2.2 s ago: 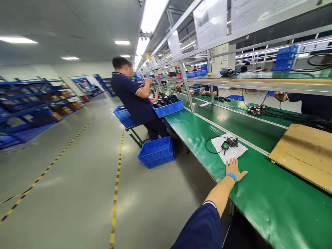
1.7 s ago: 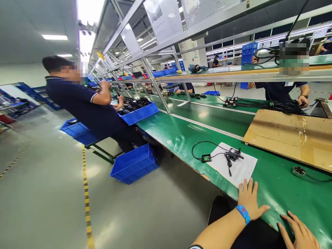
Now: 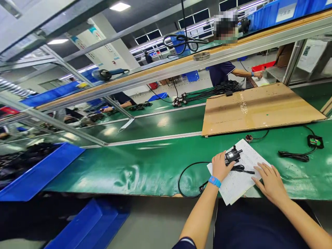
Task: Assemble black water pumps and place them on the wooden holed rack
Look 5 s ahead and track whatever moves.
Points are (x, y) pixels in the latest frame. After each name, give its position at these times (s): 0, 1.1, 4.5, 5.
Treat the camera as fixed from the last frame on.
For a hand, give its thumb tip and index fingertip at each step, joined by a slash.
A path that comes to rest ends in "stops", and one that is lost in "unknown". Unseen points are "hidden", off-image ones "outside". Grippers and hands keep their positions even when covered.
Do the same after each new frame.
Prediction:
black water pump with cable: (233, 156) (221, 154) (218, 154) (218, 154)
left hand: (233, 163)/(226, 152) (226, 158)/(217, 152) (223, 156)/(213, 151) (223, 156)/(213, 152)
right hand: (255, 178)/(255, 168) (240, 177)/(241, 163) unknown

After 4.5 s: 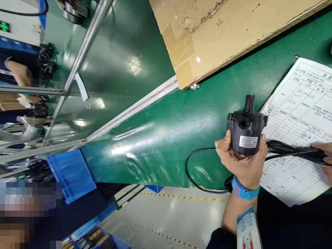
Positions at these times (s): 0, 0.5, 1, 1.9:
black water pump with cable: (246, 133) (247, 132) (241, 126) (233, 123)
left hand: (262, 138)/(233, 136) (264, 139)/(235, 137) (258, 133)/(231, 131) (286, 182)/(280, 170)

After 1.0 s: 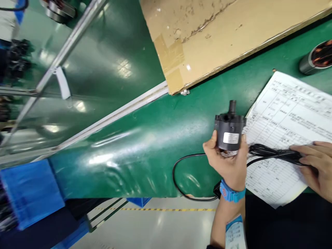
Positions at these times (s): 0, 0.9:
black water pump with cable: (229, 131) (222, 129)
left hand: (244, 138)/(219, 136) (272, 185)/(265, 174)

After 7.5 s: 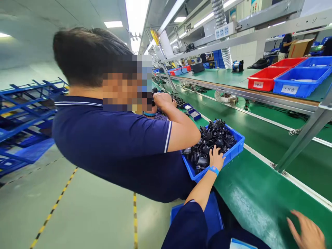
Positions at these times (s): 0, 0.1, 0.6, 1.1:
blue bin of black pump housings: (213, 149) (213, 150) (223, 160) (274, 232)
left hand: (224, 157)/(223, 156) (224, 161)/(223, 159) (231, 184)/(229, 180) outside
right hand: (287, 218)/(289, 209) (267, 188)/(269, 178) (248, 176)/(252, 172) outside

